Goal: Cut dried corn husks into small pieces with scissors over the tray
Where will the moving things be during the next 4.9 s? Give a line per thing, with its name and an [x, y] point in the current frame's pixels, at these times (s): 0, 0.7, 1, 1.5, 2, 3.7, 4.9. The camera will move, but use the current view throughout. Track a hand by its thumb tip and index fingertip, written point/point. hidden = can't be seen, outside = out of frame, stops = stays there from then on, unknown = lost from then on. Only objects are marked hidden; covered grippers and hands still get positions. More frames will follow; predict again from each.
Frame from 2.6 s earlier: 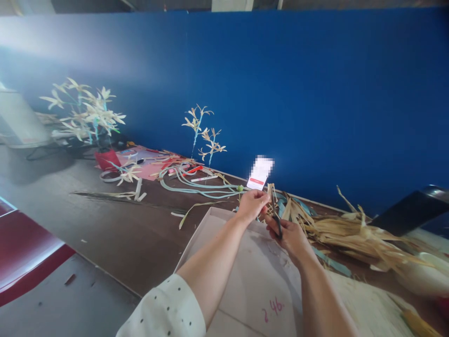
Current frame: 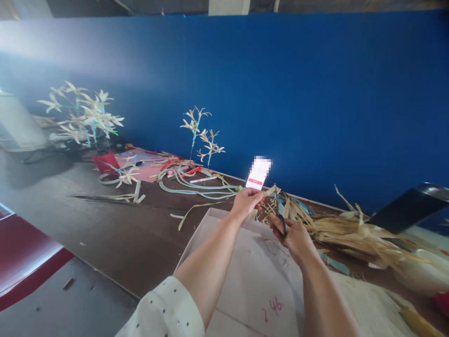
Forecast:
black-handled scissors: [280, 216] [280, 216] [273, 219] [270, 218] stops

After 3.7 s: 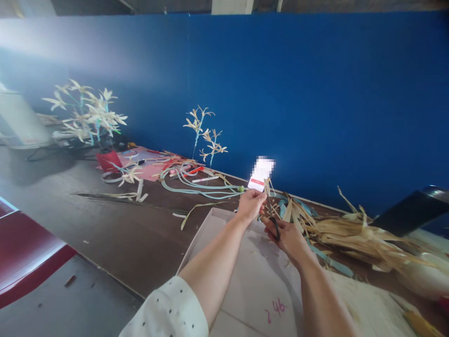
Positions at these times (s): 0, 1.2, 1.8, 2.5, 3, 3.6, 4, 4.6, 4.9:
left hand: [266, 194]/[264, 199] [264, 192]/[263, 197] [261, 189]/[260, 192] [264, 191]/[262, 194] [260, 186]/[259, 191] [263, 188]/[261, 192] stops

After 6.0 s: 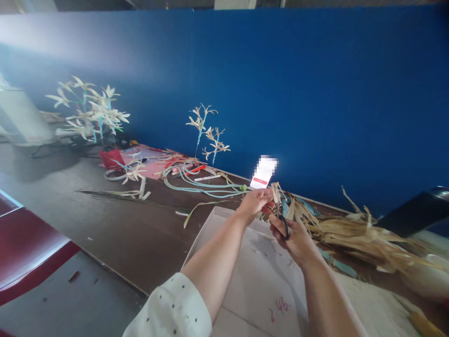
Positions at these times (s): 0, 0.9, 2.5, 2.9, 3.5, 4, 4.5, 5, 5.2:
black-handled scissors: [281, 218] [281, 216] [317, 214] [316, 221] [314, 232] [312, 232] [302, 231] [290, 233] [291, 234]
small dried corn husk piece: [275, 193] [275, 192] [264, 201] [263, 201] [264, 202] [265, 202] [285, 223] [284, 203] [284, 202]
left hand: [274, 194]/[276, 193] [277, 197]/[276, 199] [280, 233]/[281, 234] [282, 231]/[281, 233] [285, 233]/[284, 231] [288, 235]/[286, 230] [291, 222]/[285, 221] [288, 207]/[285, 209] [288, 207]/[285, 208]
right hand: [270, 217]/[273, 229] [272, 216]/[274, 230] [303, 209]/[299, 214] unknown

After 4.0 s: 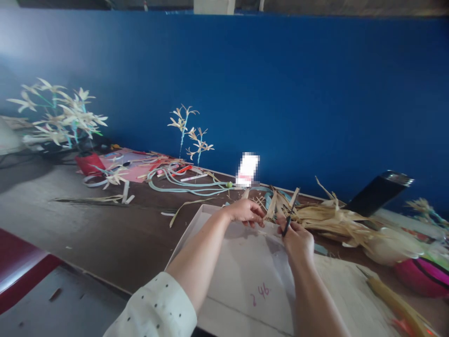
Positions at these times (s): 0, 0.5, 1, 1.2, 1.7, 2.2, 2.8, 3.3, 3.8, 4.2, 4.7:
black-handled scissors: [288, 219] [279, 219] [269, 221] [270, 222] [271, 222] [273, 223] [273, 222] [277, 219] [274, 221] [280, 217] [279, 218]
small dried corn husk piece: [246, 196] [264, 213] [263, 195] [262, 194] [263, 196] [264, 198] [264, 198] [261, 197] stops
left hand: [266, 223]/[266, 219] [268, 211]/[264, 212] [265, 198]/[264, 200] [265, 198]/[264, 199] [264, 199]/[263, 200] [264, 202]/[265, 202] [264, 200]/[264, 202] [263, 199]/[263, 201] [261, 197]/[260, 198] [265, 198]/[263, 200] [261, 199]/[258, 197]
right hand: [279, 218]/[278, 228] [271, 219]/[273, 233] [261, 225]/[266, 236] [261, 223]/[263, 234] [262, 224]/[261, 231] [263, 224]/[263, 233] [264, 223]/[267, 236] [268, 222]/[268, 233] [265, 223]/[267, 235] [269, 219]/[269, 229] [269, 218]/[270, 230]

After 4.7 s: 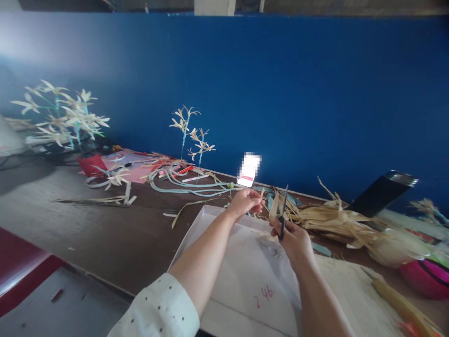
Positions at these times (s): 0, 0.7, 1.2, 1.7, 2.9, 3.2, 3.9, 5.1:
black-handled scissors: [282, 219] [270, 226] [273, 223] [274, 225] [274, 225] [270, 226] stops
left hand: [263, 200]/[260, 198] [263, 198]/[261, 200] [266, 198]/[263, 199] [266, 199]/[265, 199] [260, 192]/[258, 194] stops
right hand: [271, 219]/[272, 231] [262, 227]/[264, 239] [265, 225]/[263, 234] [265, 226]/[264, 236] [264, 224]/[265, 236] [261, 223]/[261, 235] stops

